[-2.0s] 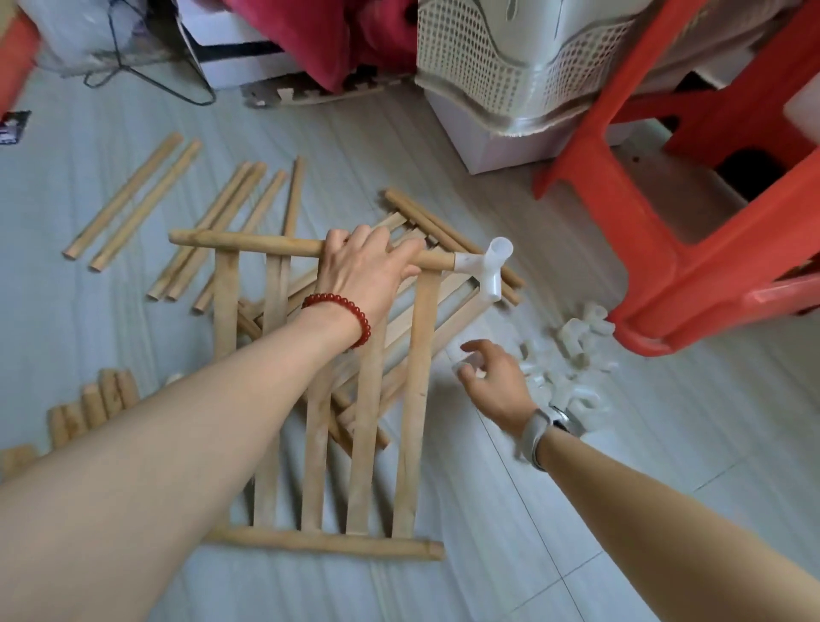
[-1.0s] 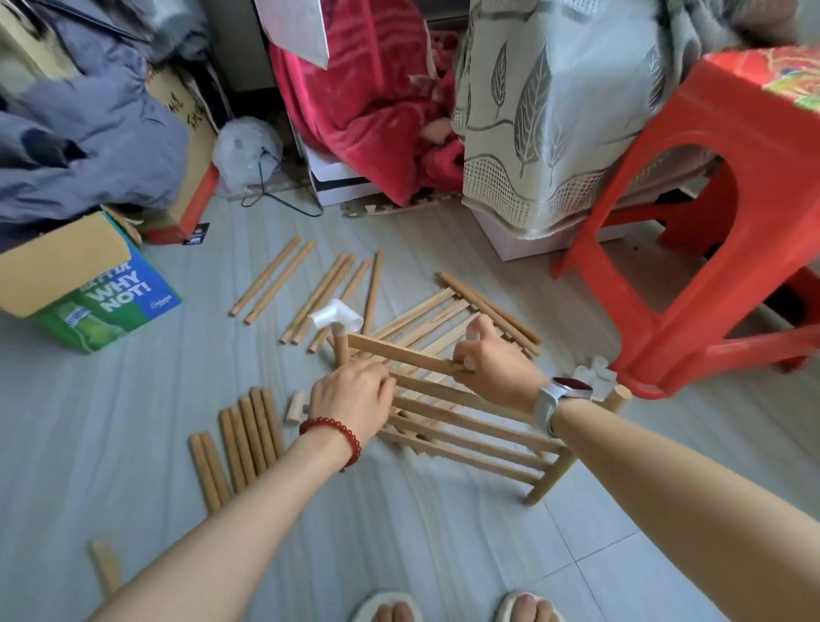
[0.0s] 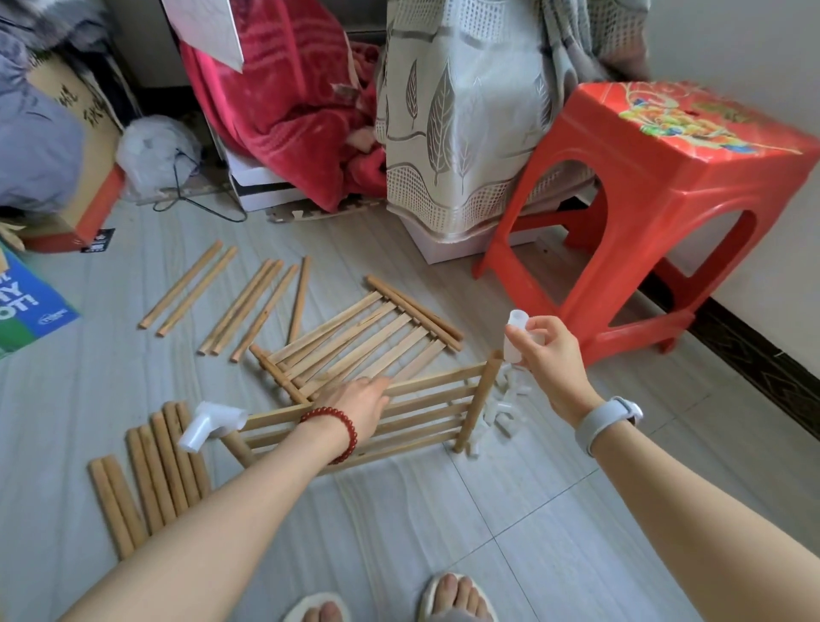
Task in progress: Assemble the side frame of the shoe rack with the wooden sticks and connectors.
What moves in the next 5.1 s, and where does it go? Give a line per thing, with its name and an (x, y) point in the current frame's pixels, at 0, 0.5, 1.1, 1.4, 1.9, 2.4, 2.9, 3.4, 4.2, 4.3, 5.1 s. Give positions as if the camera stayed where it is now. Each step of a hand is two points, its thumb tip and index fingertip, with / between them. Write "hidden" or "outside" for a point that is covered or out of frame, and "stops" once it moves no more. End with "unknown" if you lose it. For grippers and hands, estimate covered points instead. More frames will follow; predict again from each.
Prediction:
slatted wooden shelf panel: (372, 417) (371, 425) (369, 421) (366, 427) (369, 423) (365, 423) (370, 416) (383, 363) (364, 376) (370, 374) (384, 428)
white plastic connector: (210, 423) (211, 431) (216, 422) (215, 425) (213, 422) (209, 424) (196, 432) (243, 451) (336, 488) (369, 493) (463, 495)
white plastic connector: (516, 335) (517, 343) (508, 346) (505, 345) (506, 345) (505, 338) (456, 267) (225, 285) (133, 381) (132, 404) (269, 506)
left hand: (386, 391)/(392, 379) (402, 387)/(412, 387) (402, 380)/(412, 381) (400, 382)/(409, 383) (400, 378)/(409, 378) (394, 378)/(404, 381) (374, 348)/(383, 366) (311, 360)/(309, 359) (298, 319)/(297, 319) (282, 328)/(284, 325) (269, 367)/(284, 370)
right hand: (507, 325)/(518, 327) (512, 343)/(501, 329) (520, 346)/(495, 316) (521, 342)/(489, 318) (521, 333)/(497, 321) (493, 338)/(492, 334) (498, 340)/(517, 313) (421, 298)/(419, 287) (403, 291)/(397, 265) (425, 306)/(417, 305) (455, 335)/(449, 349)

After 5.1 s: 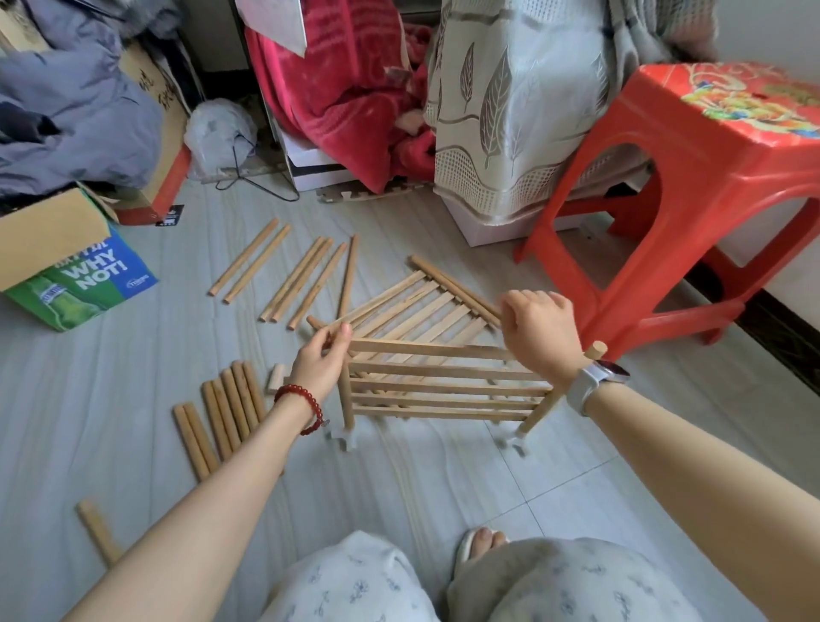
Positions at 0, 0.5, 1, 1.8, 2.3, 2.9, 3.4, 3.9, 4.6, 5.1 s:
slatted wooden shelf panel: (442, 382) (450, 379) (449, 394) (454, 436) (458, 431) (458, 428) (456, 428) (455, 426) (457, 428) (468, 380)
white plastic connector: (512, 444) (520, 438) (526, 476) (528, 491) (530, 499) hidden hidden hidden hidden (514, 433)
white plastic connector: (343, 439) (354, 430) (345, 466) (351, 505) (351, 497) (352, 493) (350, 492) (351, 491) (362, 445) (371, 408)
white plastic connector: hidden hidden hidden hidden (414, 336) (403, 328) (397, 320) (393, 321) (388, 325) (392, 293)
left hand: (344, 322)/(354, 326) (342, 318)/(360, 327) (348, 300)/(354, 311) (387, 354)/(381, 343) (390, 343)/(387, 341) (379, 338)/(388, 328) (377, 344)/(393, 342) (378, 344)/(394, 347) (369, 324)/(395, 338) (387, 264)/(396, 291)
right hand: (511, 302)/(503, 315) (576, 348)/(567, 347) (555, 335)/(545, 337) (502, 360)/(513, 362) (424, 319)/(420, 334) (386, 339)/(401, 305) (390, 322)/(388, 312) (385, 323)/(383, 311) (404, 314)/(388, 301) (421, 333)/(423, 329)

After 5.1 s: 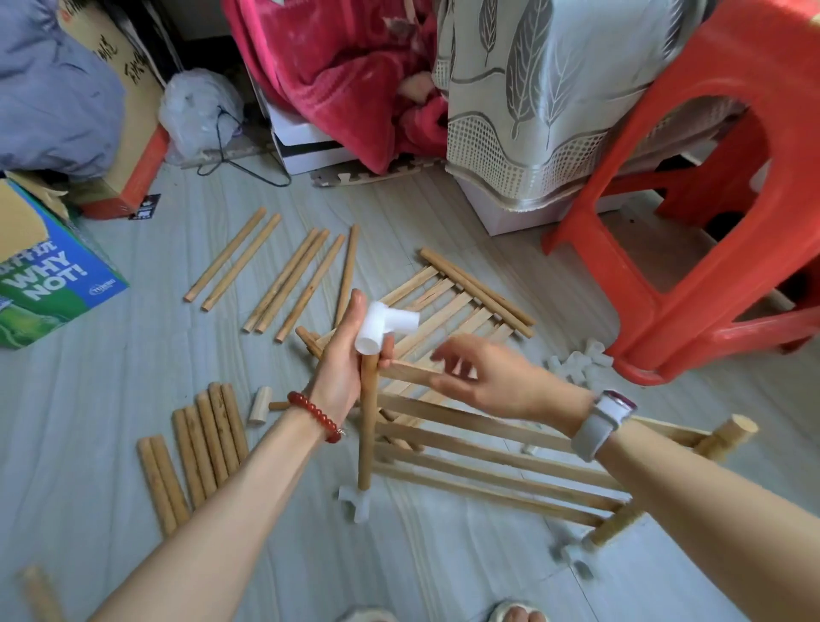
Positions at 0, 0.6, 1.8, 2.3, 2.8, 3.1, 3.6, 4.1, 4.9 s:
slatted wooden shelf panel: (500, 455) (506, 462) (485, 502) (489, 429) (441, 481) (435, 484) (449, 496) stops
white plastic connector: (578, 555) hidden outside (587, 561) (577, 610) (572, 613) outside stops
white plastic connector: (355, 501) (356, 485) (327, 565) hidden hidden hidden hidden hidden hidden
white plastic connector: (383, 326) (355, 417) (349, 404) (349, 286) (337, 356) (329, 361) stops
white plastic connector: hidden hidden hidden hidden (589, 419) (586, 421) (611, 365) (597, 365) (582, 368)
left hand: (372, 286)/(391, 317) (339, 330)/(345, 376) (335, 324)/(332, 367) (476, 359)/(484, 327) (425, 397)/(430, 387) (441, 400)/(425, 397) (474, 404)/(464, 406) stops
right hand: (428, 373)/(431, 365) (429, 436)/(446, 442) (456, 445)/(445, 430) (524, 349)/(498, 321) (589, 427)/(593, 406) (601, 445)/(596, 414) (639, 346)/(606, 345) (609, 347)/(583, 349) (586, 357)/(552, 358)

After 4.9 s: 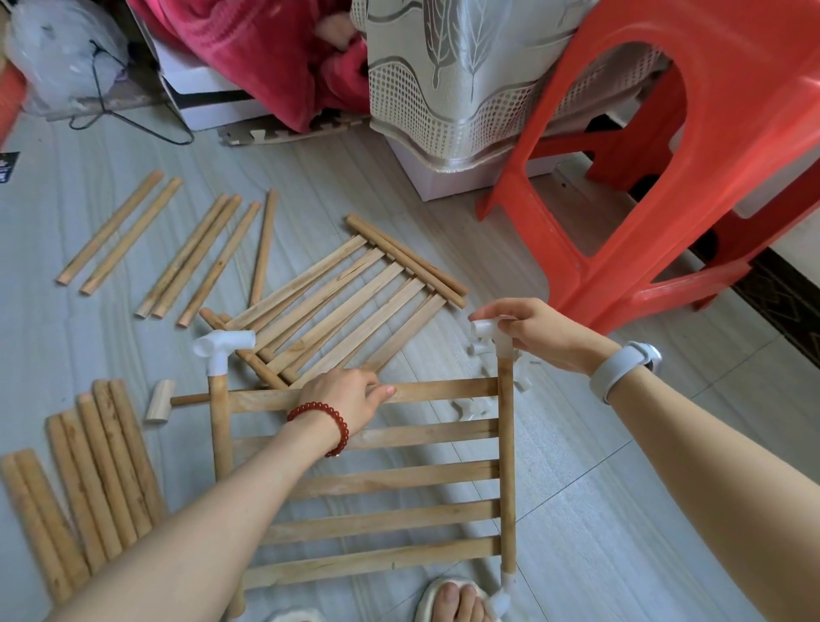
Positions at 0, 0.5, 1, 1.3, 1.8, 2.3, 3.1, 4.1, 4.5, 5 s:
slatted wooden shelf panel: (369, 481) (368, 479) (374, 468) (376, 449) (368, 462) (338, 467) (345, 419) (339, 480) (344, 469) (345, 439)
white plastic connector: (504, 595) (493, 589) (495, 583) (497, 545) (480, 556) (430, 535) (426, 492) (416, 545) (434, 537) (425, 489)
white plastic connector: hidden hidden hidden hidden outside (232, 615) (220, 602) outside outside hidden
white plastic connector: (222, 348) (221, 345) (241, 329) (236, 319) (226, 344) (202, 365) (218, 321) (199, 385) (222, 375) (221, 361)
white plastic connector: (500, 335) (500, 327) (512, 335) (512, 318) (484, 323) (424, 324) (421, 295) (408, 338) (414, 337) (404, 323)
stack of slatted wooden panels: (336, 314) (336, 314) (336, 314) (336, 314) (336, 314) (336, 314) (337, 296) (335, 258) stops
left hand: (392, 375)/(381, 386) (391, 373)/(373, 390) (403, 364)/(386, 378) (402, 348)/(386, 365) (373, 370)/(371, 371) (330, 402)/(324, 364) (330, 403)/(291, 346) (306, 447)/(290, 388) (315, 437)/(296, 384) (271, 354)/(270, 344)
right hand: (504, 324)/(470, 327) (476, 318)/(483, 301) (521, 325)/(493, 317) (514, 292)/(507, 304) (475, 342)/(471, 350) (426, 366)/(427, 352) (436, 362)/(438, 359) (432, 409)/(430, 402) (435, 403)/(435, 405) (401, 354)/(401, 329)

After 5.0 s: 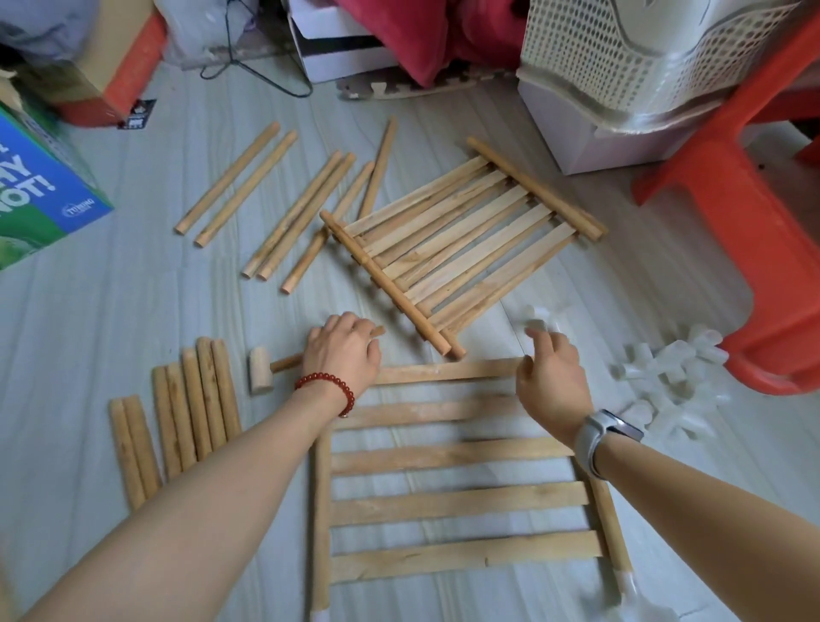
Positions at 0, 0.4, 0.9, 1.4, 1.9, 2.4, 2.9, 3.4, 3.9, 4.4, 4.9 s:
slatted wooden shelf panel: (459, 459) (459, 459) (459, 459) (459, 459) (459, 459) (441, 443) (450, 441) (472, 438) (486, 439) (465, 443) (485, 426)
white plastic connector: (638, 603) (638, 603) (638, 603) (638, 603) (638, 603) (658, 621) (667, 611) outside outside hidden hidden
white plastic connector: (321, 334) (322, 321) (322, 321) (322, 321) (322, 321) (323, 326) (341, 317) (357, 322) (352, 337) (350, 255) (414, 170)
white plastic connector: (538, 321) (528, 305) (528, 305) (528, 305) (528, 305) (538, 311) (559, 316) (570, 329) (573, 339) (601, 367) (624, 365)
round wooden stick: (306, 215) (306, 215) (310, 211) (291, 238) (482, 290) (661, 497) (648, 456) (642, 474) (546, 604) (611, 560) (560, 539)
round wooden stick: (328, 227) (328, 227) (325, 216) (282, 247) (471, 289) (688, 525) (672, 474) (693, 587) stops
left hand: (374, 334)/(372, 321) (297, 284)/(268, 248) (292, 279)/(274, 273) (282, 312)/(266, 325) (403, 395)/(380, 377) (358, 477)/(310, 422) (335, 467)/(328, 409) (347, 510)/(330, 510) (342, 504)/(346, 477) (314, 599)/(341, 557) outside/(340, 490)
right hand: (529, 358)/(529, 327) (408, 320)/(409, 283) (394, 303)/(397, 270) (410, 293)/(406, 279) (445, 275)/(443, 284) (635, 471)/(626, 421) (646, 443)/(643, 394) (628, 477)/(619, 435) (495, 620)/(467, 563) (523, 525)/(523, 492) (512, 530)/(514, 511)

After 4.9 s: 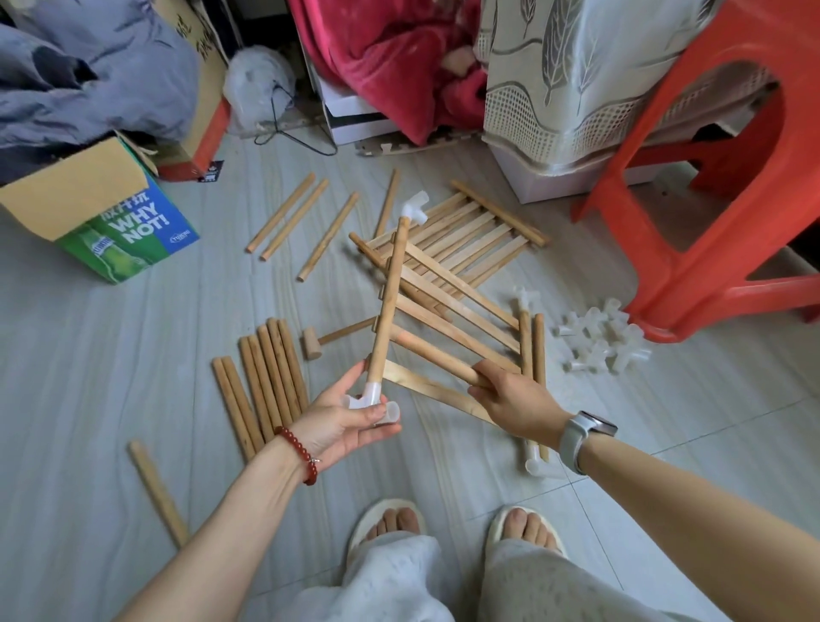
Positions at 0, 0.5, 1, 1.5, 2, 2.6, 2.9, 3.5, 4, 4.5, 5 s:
slatted wooden shelf panel: (455, 336) (443, 325) (435, 332) (460, 333) (453, 385) (412, 364) (451, 425) (463, 438) (479, 446) (494, 476) (499, 477)
white plastic connector: (538, 462) (539, 435) (540, 413) (613, 344) (712, 380) (616, 345) (637, 344) (658, 350) (658, 357) (682, 389) (688, 373)
white plastic connector: (372, 404) (367, 397) (346, 392) (373, 361) (319, 391) (277, 342) (297, 329) (318, 347) (305, 391) (328, 465) (331, 453)
white plastic connector: (414, 207) (388, 211) (366, 249) (358, 298) hidden hidden hidden hidden hidden hidden hidden
white plastic connector: (524, 299) (511, 276) (495, 284) (491, 295) hidden hidden hidden hidden hidden hidden hidden
round wooden stick: (493, 385) (464, 395) (482, 419) (529, 378) (523, 351) (473, 320) (484, 315) (482, 329) (473, 348) (483, 386) (479, 386)
left hand: (389, 418)/(381, 361) (378, 410)/(372, 389) (352, 401)/(342, 358) (377, 354)/(381, 368) (327, 312)/(325, 369) (283, 273)/(308, 320) (318, 274)/(327, 312) (319, 294)/(332, 319) (569, 348)/(546, 344) (605, 368)/(589, 355) (562, 444)/(535, 426)
right hand: (469, 383)/(472, 379) (438, 387)/(433, 373) (447, 413)/(441, 403) (482, 378)/(474, 373) (443, 362)/(453, 350) (388, 335)/(400, 330) (399, 320)/(417, 323) (492, 303)/(480, 287) (667, 325)/(645, 363) (705, 335)/(659, 378) (691, 333)/(662, 374)

